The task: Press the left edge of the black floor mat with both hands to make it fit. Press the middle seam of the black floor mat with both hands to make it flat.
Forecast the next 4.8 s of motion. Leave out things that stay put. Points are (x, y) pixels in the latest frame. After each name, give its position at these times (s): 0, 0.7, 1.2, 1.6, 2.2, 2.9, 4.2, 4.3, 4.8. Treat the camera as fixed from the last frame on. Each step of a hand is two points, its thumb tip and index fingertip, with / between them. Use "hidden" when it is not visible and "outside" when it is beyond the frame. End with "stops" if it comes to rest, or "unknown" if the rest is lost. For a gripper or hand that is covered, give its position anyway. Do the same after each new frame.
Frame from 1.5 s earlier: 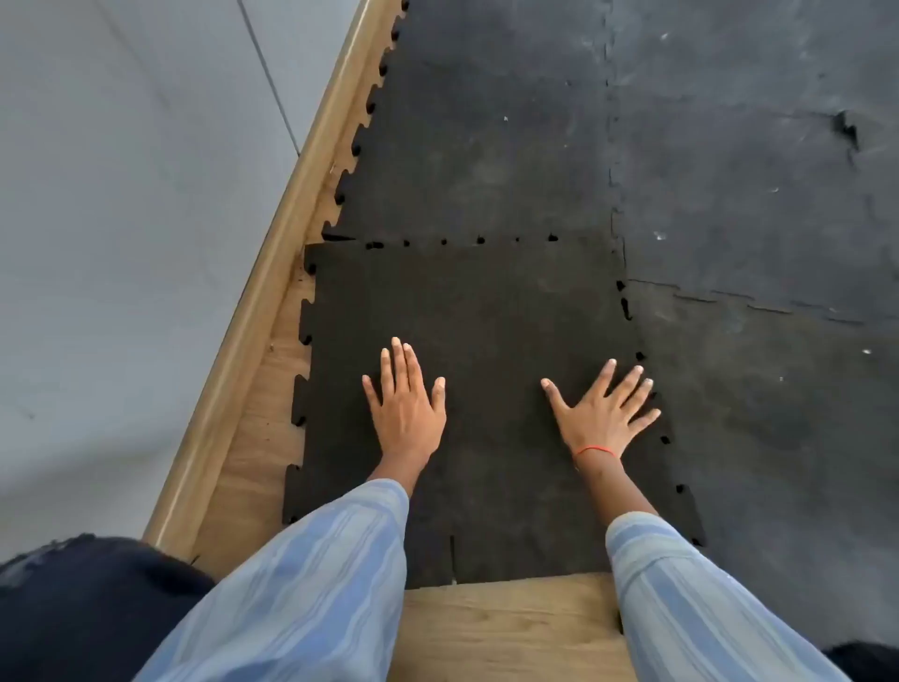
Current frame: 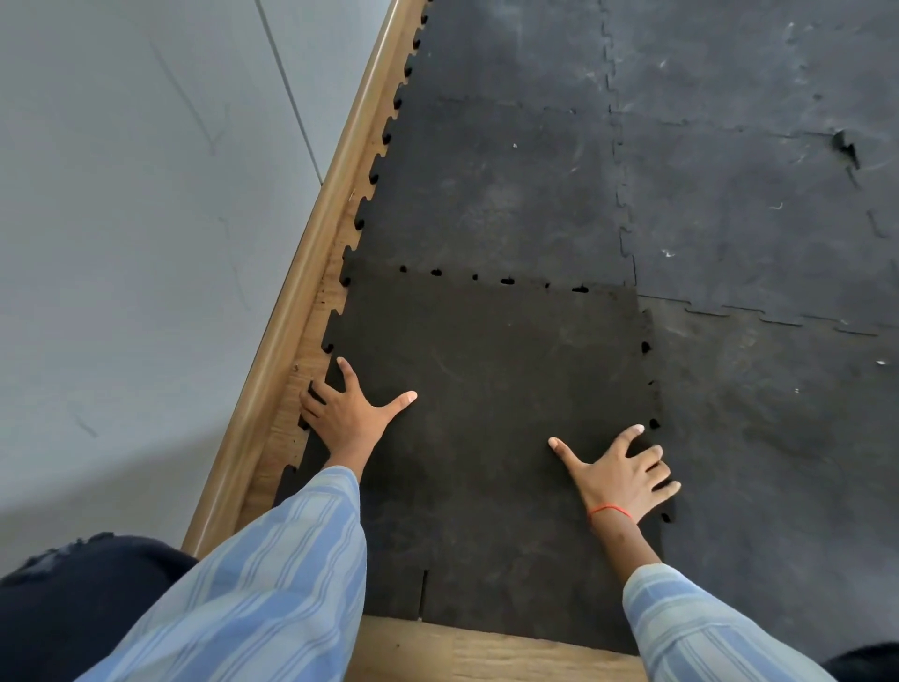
left hand: (410, 391)/(338, 361) (404, 383)/(333, 352) (406, 386)/(333, 354) (417, 385)/(356, 359) (497, 415)/(454, 375) (498, 415)/(453, 376) (528, 424)/(494, 387) (529, 426)/(495, 388) (527, 418)/(498, 379)
right hand: (551, 440)/(640, 432) (537, 444)/(630, 429) (542, 445)/(633, 429) (546, 441)/(624, 421) (572, 422)/(642, 403) (594, 420)/(645, 399) (585, 514)/(635, 484) (585, 488)/(628, 457) (597, 402)/(649, 383)

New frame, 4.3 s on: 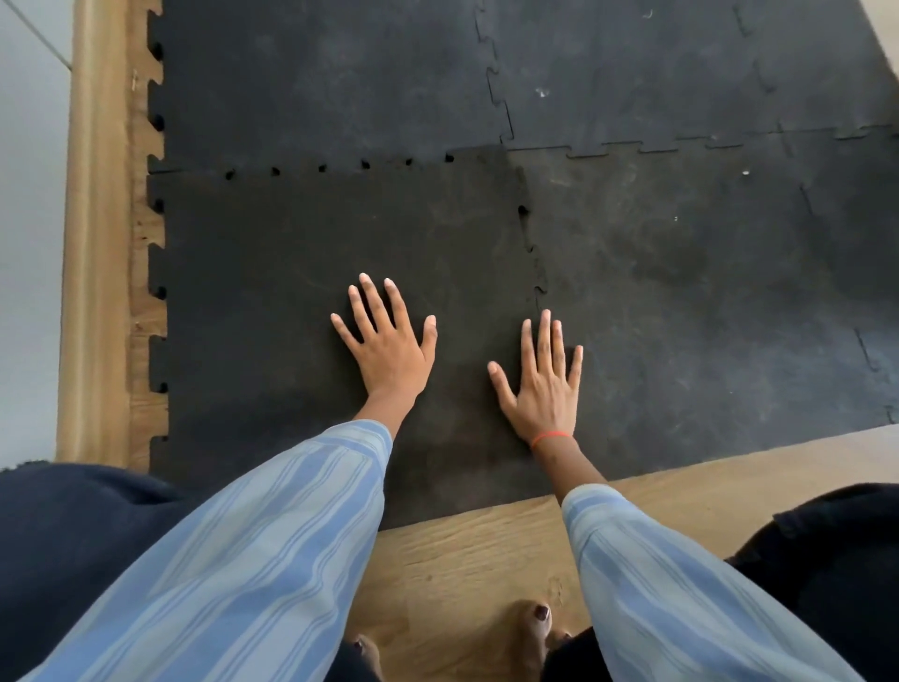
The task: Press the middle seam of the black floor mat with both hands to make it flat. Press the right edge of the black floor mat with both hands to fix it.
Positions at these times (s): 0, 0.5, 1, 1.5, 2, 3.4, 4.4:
left hand: (427, 320)/(384, 289) (424, 312)/(386, 279) (416, 296)/(382, 257) (359, 269)/(321, 232) (346, 255)/(319, 218) (282, 215)/(222, 175) (409, 293)/(364, 250)
right hand: (494, 365)/(530, 323) (491, 277)/(540, 243) (468, 230)/(509, 181) (449, 191)/(469, 153) (380, 196)/(383, 155) (429, 200)/(461, 160) (468, 241)/(516, 207)

